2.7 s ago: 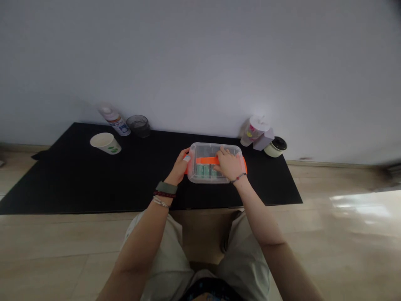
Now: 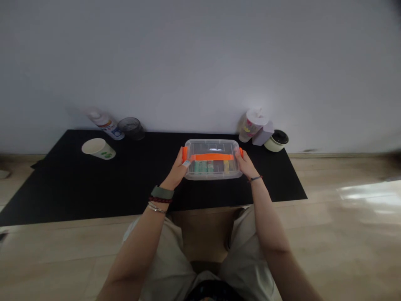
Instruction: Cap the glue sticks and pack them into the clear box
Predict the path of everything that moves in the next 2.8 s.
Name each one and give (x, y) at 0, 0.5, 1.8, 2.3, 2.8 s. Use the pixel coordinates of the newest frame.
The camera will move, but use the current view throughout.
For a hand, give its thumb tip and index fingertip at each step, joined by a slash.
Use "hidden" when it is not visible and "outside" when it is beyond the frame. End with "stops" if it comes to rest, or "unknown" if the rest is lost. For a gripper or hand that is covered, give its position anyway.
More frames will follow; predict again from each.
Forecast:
white drawer: hidden hidden (241, 203) (243, 221) (242, 237)
left hand: (191, 157)/(183, 146) (190, 158)/(183, 145) (195, 209)/(201, 201) (207, 230)/(214, 219) (208, 243)/(215, 235)
right hand: (235, 152)/(234, 151) (235, 151)/(233, 151) (232, 202)/(234, 202) (229, 229)/(231, 228) (219, 156)/(213, 153)

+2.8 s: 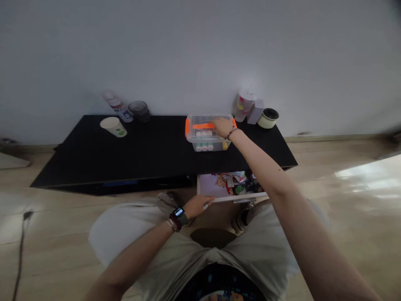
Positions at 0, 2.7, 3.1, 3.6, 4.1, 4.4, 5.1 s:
clear box with orange latches: (211, 138) hidden (220, 195) (220, 195) hidden hidden hidden
clear lid with orange handle: (211, 127) hidden (220, 189) (220, 189) hidden hidden hidden
white drawer: (239, 198) (246, 212) (244, 203) (241, 186) (240, 177) stops
left hand: (210, 204)/(216, 199) (206, 219)/(211, 210) (205, 207)/(211, 187) (205, 191)/(210, 171) (203, 180)/(209, 170) (201, 176)/(210, 170) (205, 189)/(211, 180)

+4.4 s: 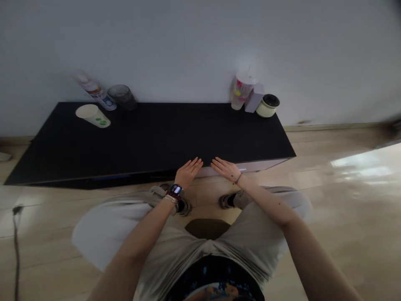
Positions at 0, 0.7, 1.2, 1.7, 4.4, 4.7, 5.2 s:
clear box with orange latches: hidden hidden hidden hidden (228, 178) (225, 153) (207, 134)
clear lid with orange handle: hidden hidden hidden hidden (228, 166) (225, 144) (207, 126)
white drawer: (237, 168) (235, 169) (235, 169) (235, 169) hidden (233, 174) (228, 169)
left hand: (195, 170)/(204, 163) (198, 184)/(204, 174) (163, 129)/(163, 116) (173, 137)/(172, 123) unknown
right hand: (218, 169)/(210, 166) (224, 174)/(221, 171) (228, 132)/(230, 116) (227, 137)/(229, 120) (232, 171)/(228, 165) (228, 148)/(225, 143) (211, 128)/(207, 122)

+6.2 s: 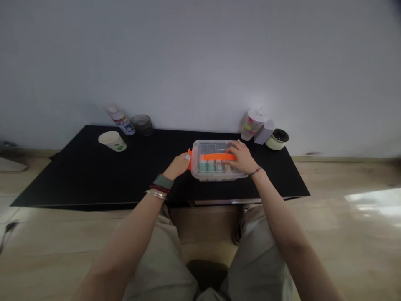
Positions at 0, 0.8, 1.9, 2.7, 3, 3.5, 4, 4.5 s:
clear box with orange latches: (219, 165) (213, 163) (194, 151) (182, 150) stops
clear lid with orange handle: (221, 158) (260, 136) (252, 162) stops
green glue stick: (219, 168) (219, 168) (200, 157) (209, 176) (210, 189) (205, 190) (200, 177) (209, 177)
white glue cap: hidden (220, 162) (197, 151) (219, 162) (218, 175) (219, 177) (235, 160) (224, 160)
left hand: (189, 156)/(192, 160) (189, 157)/(189, 160) (197, 172)/(198, 164) (204, 168)/(207, 160) (218, 175)/(219, 187) (217, 176)/(214, 196) (206, 176)/(201, 182) (213, 184)/(211, 175)
right hand: (223, 161)/(225, 154) (257, 138)/(258, 139) (193, 148)/(197, 146) (211, 161)/(217, 162) (212, 169)/(217, 175) (217, 172)/(221, 179) (236, 154)/(240, 160) (208, 171)/(211, 174)

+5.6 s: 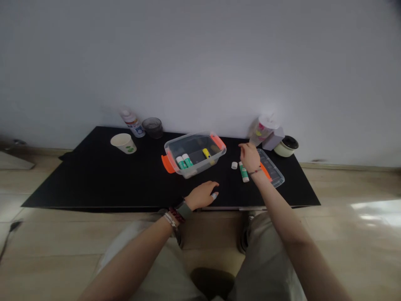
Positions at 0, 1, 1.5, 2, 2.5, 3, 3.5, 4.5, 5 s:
green glue stick: (188, 162) (188, 162) (188, 162) (188, 162) (188, 162) (183, 158) (221, 138) (217, 184) (221, 173)
yellow glue stick: (207, 155) (222, 163) (231, 197) (223, 192) (214, 172) (212, 170) stops
white glue cap: (185, 156) (185, 156) (185, 156) (185, 156) (185, 156) (202, 143) (223, 127) (246, 160) (226, 159)
yellow glue cap: (206, 151) (229, 153) (238, 188) (245, 170) (236, 170) (229, 170) stops
left hand: (217, 194)/(220, 187) (218, 177)/(219, 172) (238, 195)/(232, 207) (228, 194)/(224, 201) (215, 177)/(211, 174) (208, 165)/(208, 160) (211, 168)/(215, 165) (222, 189)/(218, 191) (220, 178)/(217, 174)
right hand: (242, 148)/(238, 146) (221, 156)/(223, 152) (226, 187)/(232, 188) (248, 163)/(248, 159) (219, 153)/(217, 150) (175, 157)/(176, 155) (213, 142)/(212, 128) (239, 162)/(240, 158) (224, 149)/(225, 148)

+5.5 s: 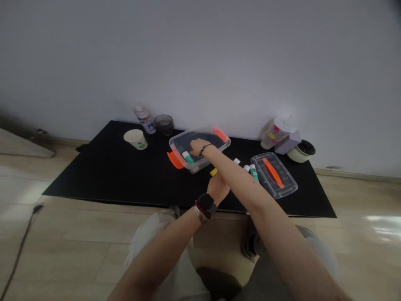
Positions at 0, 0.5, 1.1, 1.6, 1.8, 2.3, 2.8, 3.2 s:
green glue stick: (189, 160) (193, 151) (237, 196) (246, 230) (233, 190) (224, 174) (226, 170) (226, 170)
white glue cap: (185, 155) (187, 145) (243, 183) (257, 175) (262, 172) (246, 174) stops
left hand: (228, 180)/(231, 175) (215, 184)/(213, 182) (243, 197)/(241, 197) (256, 213)/(251, 237) (236, 195)/(230, 198) (225, 177)/(219, 173) (228, 171)/(224, 165) (228, 195)/(226, 195)
right hand: (187, 151)/(190, 148) (183, 143)/(185, 138) (237, 182)/(240, 178) (292, 156)/(279, 160) (261, 171)/(264, 168) (246, 175)/(247, 170) (250, 181)/(252, 180) (241, 204)/(242, 200)

